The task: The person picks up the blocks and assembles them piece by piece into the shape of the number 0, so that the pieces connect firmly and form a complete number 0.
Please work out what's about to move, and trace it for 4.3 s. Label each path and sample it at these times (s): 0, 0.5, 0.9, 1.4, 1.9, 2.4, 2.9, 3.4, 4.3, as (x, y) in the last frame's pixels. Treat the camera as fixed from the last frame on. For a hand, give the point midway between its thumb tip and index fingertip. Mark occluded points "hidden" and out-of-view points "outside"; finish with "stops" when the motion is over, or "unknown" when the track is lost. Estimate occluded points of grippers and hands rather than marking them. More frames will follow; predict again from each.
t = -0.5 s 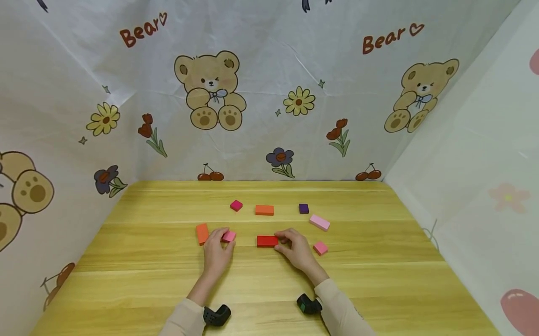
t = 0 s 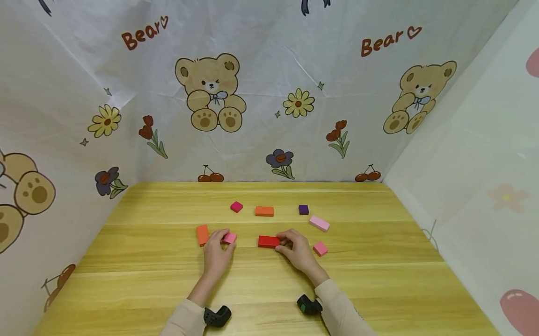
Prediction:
red rectangular block: (269, 242) (267, 245) (267, 258) (265, 278) (267, 288) stops
pink square block: (229, 238) (231, 241) (231, 249) (233, 264) (233, 268) (234, 270) (237, 275) (239, 276) (244, 279)
left hand: (235, 237) (237, 239) (236, 248) (237, 263) (241, 267) (241, 270) (244, 275) (246, 278) (247, 282)
right hand: (279, 243) (276, 248) (277, 260) (275, 280) (278, 292) stops

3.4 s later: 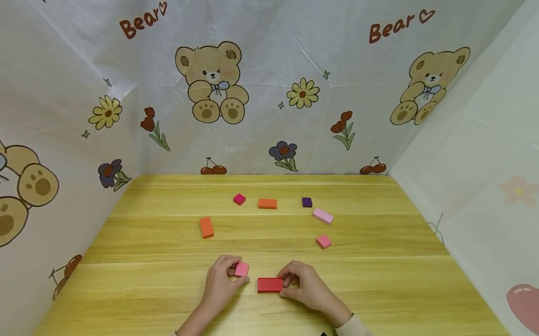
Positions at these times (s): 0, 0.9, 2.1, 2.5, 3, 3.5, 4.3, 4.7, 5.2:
pink square block: (242, 270) (247, 273) (247, 277) stops
left hand: (249, 272) (250, 275) (251, 283) stops
right hand: (281, 290) (282, 290) (281, 289) (281, 289) (281, 289) (281, 290) (287, 279) (325, 238) (327, 241)

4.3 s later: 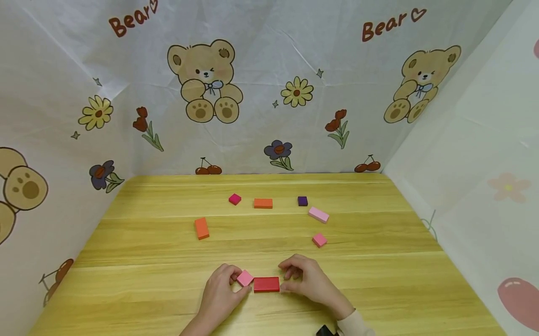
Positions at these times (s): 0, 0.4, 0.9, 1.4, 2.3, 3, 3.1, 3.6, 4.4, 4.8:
pink square block: (319, 240) (319, 240) (319, 240) (320, 240) (318, 243) (301, 258) (299, 261) (291, 270) (288, 275) (286, 275)
right hand: (283, 278) (321, 237) (322, 239) (324, 242) (324, 246) (306, 263) (304, 266) (297, 277) (292, 282) (291, 282)

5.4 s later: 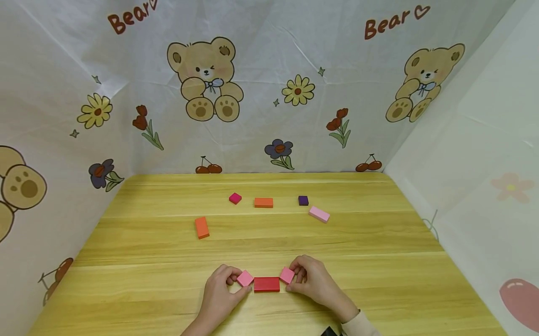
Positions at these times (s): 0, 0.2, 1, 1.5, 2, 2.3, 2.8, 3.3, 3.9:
right hand: (291, 283) (291, 283) (294, 282) (294, 282) (312, 258) (328, 227) (332, 202) (326, 208) (324, 215)

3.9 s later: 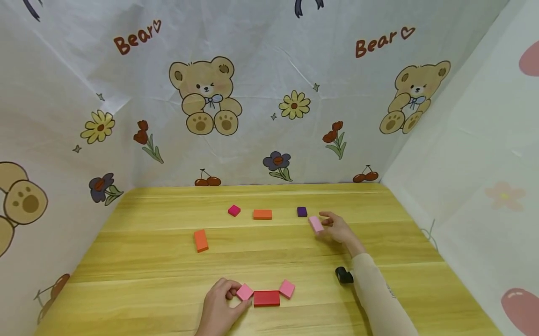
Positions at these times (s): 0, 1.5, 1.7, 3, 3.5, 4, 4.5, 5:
light pink rectangular block: (317, 225) (315, 226) (316, 225) (308, 237) (298, 248) (291, 260) (289, 263) (288, 265)
right hand: (322, 225) (320, 227) (321, 226) (314, 239) (304, 251) (297, 262) (295, 267) (294, 269)

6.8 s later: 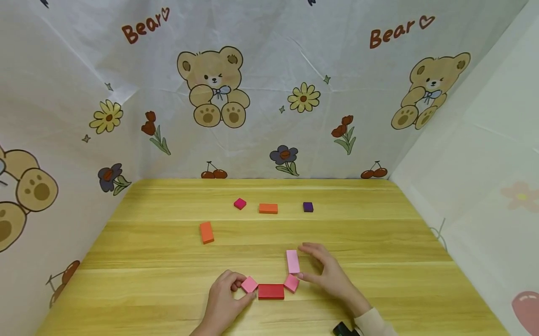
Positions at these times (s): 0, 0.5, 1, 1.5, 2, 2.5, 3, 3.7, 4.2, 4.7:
left hand: (256, 291) (256, 291) (256, 291) (256, 290) (255, 290) (239, 266) (207, 228) (207, 231) stops
right hand: (300, 263) (296, 271) stops

